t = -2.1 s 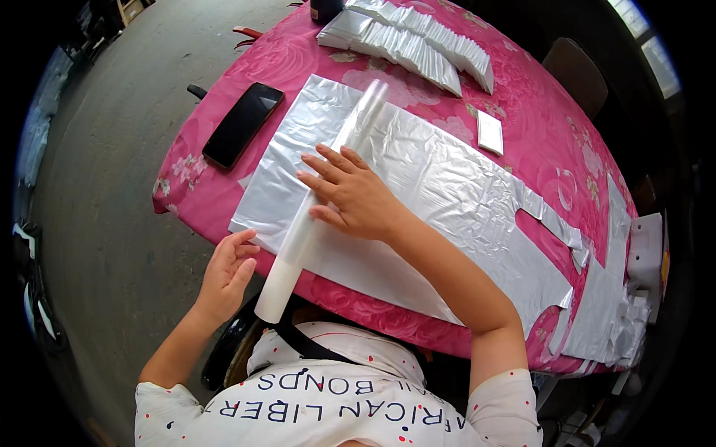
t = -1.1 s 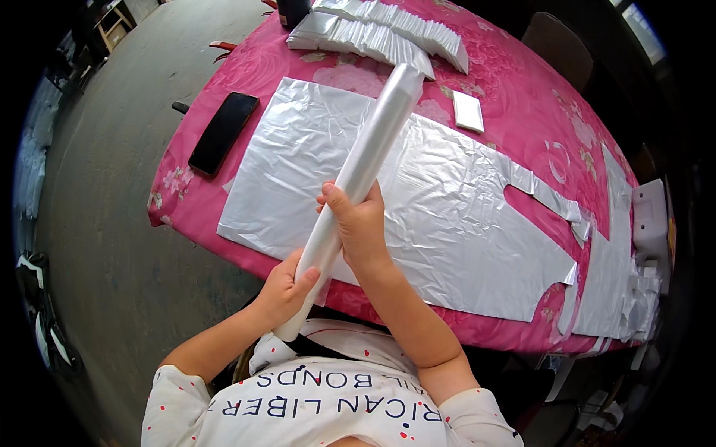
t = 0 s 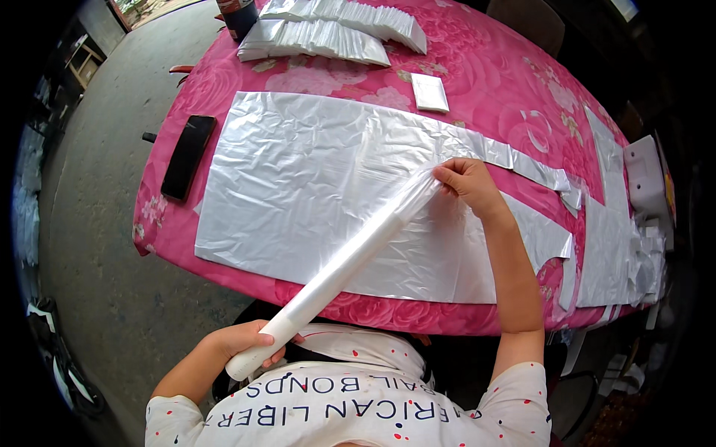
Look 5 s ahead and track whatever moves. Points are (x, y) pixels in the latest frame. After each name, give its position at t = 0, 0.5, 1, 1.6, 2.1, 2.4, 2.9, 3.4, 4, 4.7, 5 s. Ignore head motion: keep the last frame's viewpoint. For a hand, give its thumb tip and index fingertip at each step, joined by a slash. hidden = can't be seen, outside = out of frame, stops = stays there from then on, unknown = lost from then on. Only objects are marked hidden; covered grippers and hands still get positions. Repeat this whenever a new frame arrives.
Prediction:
white plastic tube: (326, 284) (326, 331) (381, 247) (391, 253) (509, 202) (461, 216) (485, 206) (403, 198) (412, 157) stops
thin translucent plastic apron: (369, 241) (432, 212) (409, 216) (399, 215) (405, 220) (404, 222) (401, 223) (397, 227) (397, 235) (402, 207) (401, 209)
left hand: (272, 341)/(299, 341) (248, 359)/(261, 339) (372, 322)/(397, 285) (378, 338)/(401, 294) (397, 290)/(391, 232) (399, 272)/(395, 225) (386, 329)/(414, 283) (389, 319)/(417, 297) (363, 326)/(390, 312) (393, 262)/(386, 209) (397, 281)/(397, 232)
right hand: (434, 170)/(434, 176) (494, 146)/(491, 149) (435, 141)/(434, 142) (409, 274)/(403, 240) (512, 237)/(527, 214) (476, 259)/(491, 226) (488, 229)/(499, 199) (422, 209)/(411, 182) (414, 286)/(389, 266) (410, 230)/(412, 241) (408, 242)/(417, 227)

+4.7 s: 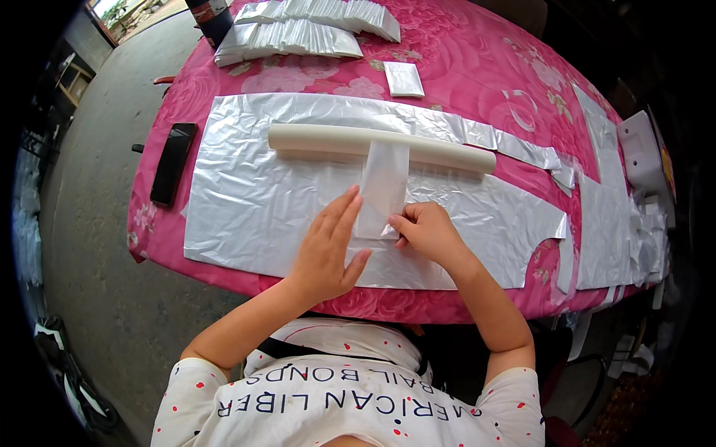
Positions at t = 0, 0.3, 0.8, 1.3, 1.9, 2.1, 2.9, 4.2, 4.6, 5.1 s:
white plastic tube: (386, 144) (386, 144) (386, 144) (386, 144) (386, 144) (386, 144) (386, 144) (386, 144) (386, 144) (384, 225)
thin translucent plastic apron: (381, 196) (381, 197) (383, 202) (373, 243) (372, 212) (373, 212) (368, 214) (408, 75) stops
left hand: (371, 251)/(359, 197) (382, 271)/(378, 221) (363, 240)/(377, 209) (346, 278)/(370, 255) (354, 215)/(341, 177) (382, 235)/(383, 190) (372, 249)/(342, 187) (298, 312)/(296, 296) (295, 305)/(296, 293) (401, 273)/(406, 219)
right hand: (391, 218)/(395, 229) (389, 231)/(399, 214) (408, 217)/(390, 197) (391, 262)/(376, 254) (387, 217)/(393, 232) (389, 215)/(396, 232) (385, 231)/(390, 205) (413, 74)/(416, 74) (419, 100)/(432, 87) (430, 292)/(429, 258)

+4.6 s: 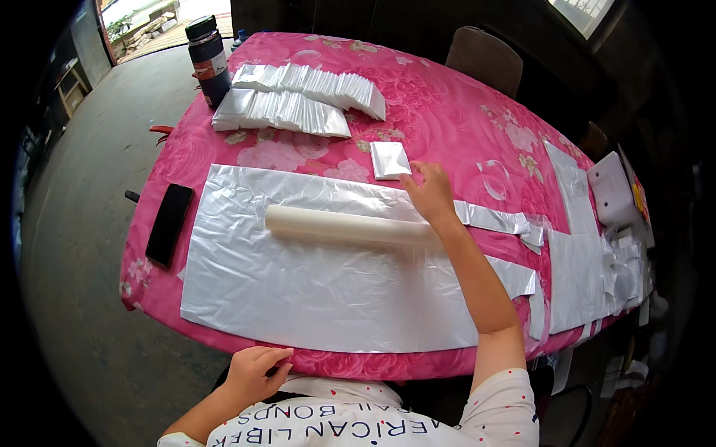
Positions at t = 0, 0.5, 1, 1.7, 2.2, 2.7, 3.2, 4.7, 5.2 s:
white plastic tube: (365, 229) (369, 299) (399, 301) (405, 301) (408, 299) (408, 299) (425, 298) stops
thin translucent plastic apron: (360, 266) (360, 266) (360, 266) (426, 279) (416, 277) (330, 260) (338, 251) (348, 251) (323, 244)
left hand: (289, 366)/(290, 356) (384, 338)/(389, 293) (406, 332)/(397, 280) (409, 334)/(409, 284) (428, 325)/(425, 304) (243, 272)/(243, 270) (377, 301)/(390, 272) (403, 313)/(404, 271) (407, 306)/(409, 269)
right hand: (401, 179)/(414, 166) (410, 353)/(409, 324) (529, 308)/(534, 295) (543, 302)/(546, 304) (422, 348)/(422, 338) (413, 377)/(429, 361) (408, 378)/(418, 376) (526, 162)/(514, 145) (246, 273)/(242, 233)

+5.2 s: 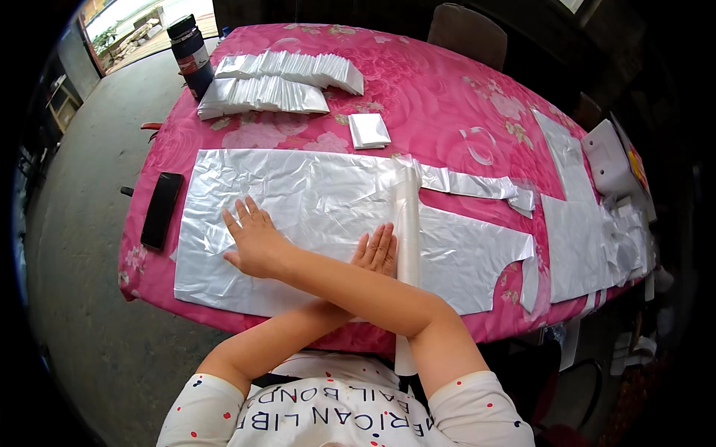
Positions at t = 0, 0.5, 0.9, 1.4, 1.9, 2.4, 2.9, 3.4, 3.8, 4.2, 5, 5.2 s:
white plastic tube: (408, 266) (408, 266) (388, 264) (226, 263) (195, 245) (263, 246) (290, 307) (286, 320) (280, 338) (328, 326) (343, 294) (343, 294)
thin translucent plastic apron: (313, 223) (317, 221) (345, 243) (223, 243) (195, 227) (266, 217) (306, 279) (301, 295) (364, 250) (369, 247) (341, 248) (338, 250)
left hand: (395, 275)/(393, 237) (380, 166)/(390, 178) (340, 188)/(342, 186) (190, 295)/(193, 278) (216, 334)/(191, 301) (250, 340)/(255, 312) (257, 362)/(275, 364) (252, 365)/(275, 372) (241, 382)/(255, 381) (251, 353)/(252, 330) (322, 362)/(345, 324) (328, 367)/(350, 329)
right hand: (232, 250)/(227, 213) (424, 284)/(425, 253) (390, 297)/(381, 260) (229, 274)/(223, 244) (181, 245)/(188, 194) (235, 228)/(251, 207) (374, 182)/(372, 177) (337, 237)/(340, 240) (435, 182)/(437, 188) (424, 183)/(423, 189) (379, 156)/(380, 158) (354, 236)/(353, 212)

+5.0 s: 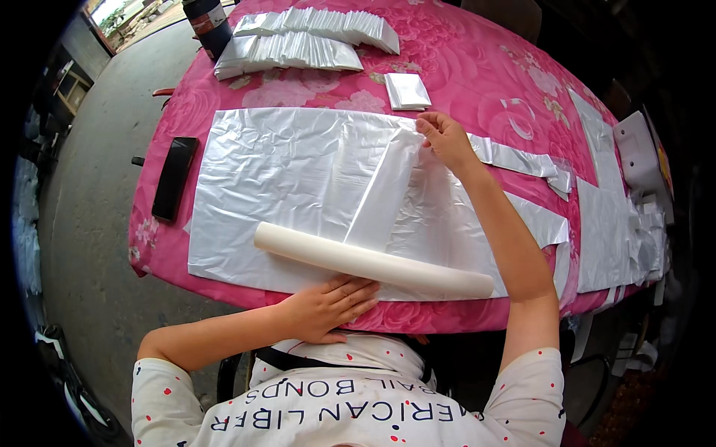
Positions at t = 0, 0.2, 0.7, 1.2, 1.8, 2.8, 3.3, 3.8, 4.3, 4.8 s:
white plastic tube: (376, 266) (376, 266) (488, 192) (383, 214) (397, 146) stops
thin translucent plastic apron: (375, 217) (369, 220) (375, 228) (370, 239) (368, 239) (376, 219) (377, 217) (379, 229) (368, 261) (362, 230)
left hand: (348, 342)/(375, 300) (353, 346)/(380, 307) (349, 349)/(383, 308) (356, 324)/(387, 308) (343, 329)/(368, 318) (370, 276)/(361, 220) (382, 285)/(375, 233) (361, 249)/(377, 220) (347, 292)/(366, 265) (352, 240)/(330, 204)
right hand: (417, 119)/(417, 121) (392, 205)/(391, 178) (487, 205)/(497, 177) (395, 228)/(381, 201) (391, 280)/(365, 266) (383, 236)/(392, 251) (387, 257)/(397, 238) (397, 238)/(385, 212) (386, 276)/(372, 266) (374, 235)/(385, 248)

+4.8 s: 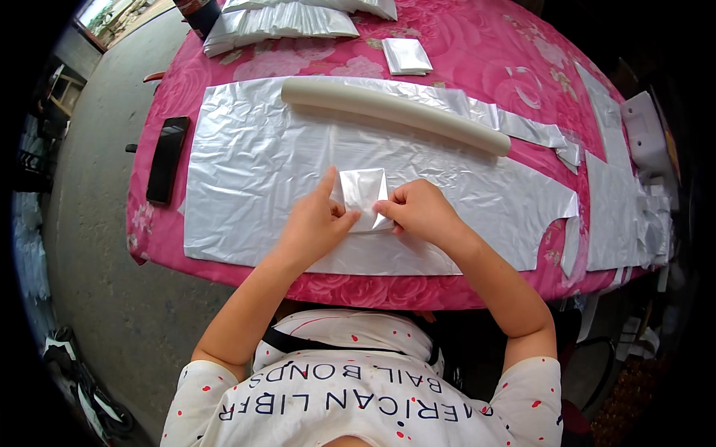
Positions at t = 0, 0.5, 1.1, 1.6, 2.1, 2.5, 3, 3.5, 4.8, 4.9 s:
white plastic tube: (401, 110) (401, 110) (401, 110) (401, 110) (401, 110) (401, 110) (412, 132) (443, 206) hidden hidden
thin translucent plastic apron: (365, 200) (373, 201) (375, 207) (315, 256) (310, 229) (425, 57) stops
thin translucent plastic apron: (352, 156) (352, 156) (352, 156) (352, 156) (352, 156) (352, 156) (352, 156) (352, 156) (484, 194) (488, 194)
left hand: (354, 212)/(330, 174) (397, 242)/(368, 172) (387, 239)/(357, 171) (278, 297)/(291, 296) (281, 281)/(277, 259) (295, 282)/(293, 256) (340, 277)/(347, 239) (442, 278)/(458, 226) unknown
right hand: (378, 206)/(390, 220) (381, 207)/(388, 217) (396, 228)/(405, 203) (287, 274)/(285, 226) (336, 229)/(334, 225) (428, 62)/(442, 59) (461, 183)/(469, 153) (518, 223)/(524, 197) (567, 224)/(569, 220) (580, 219)/(582, 212)

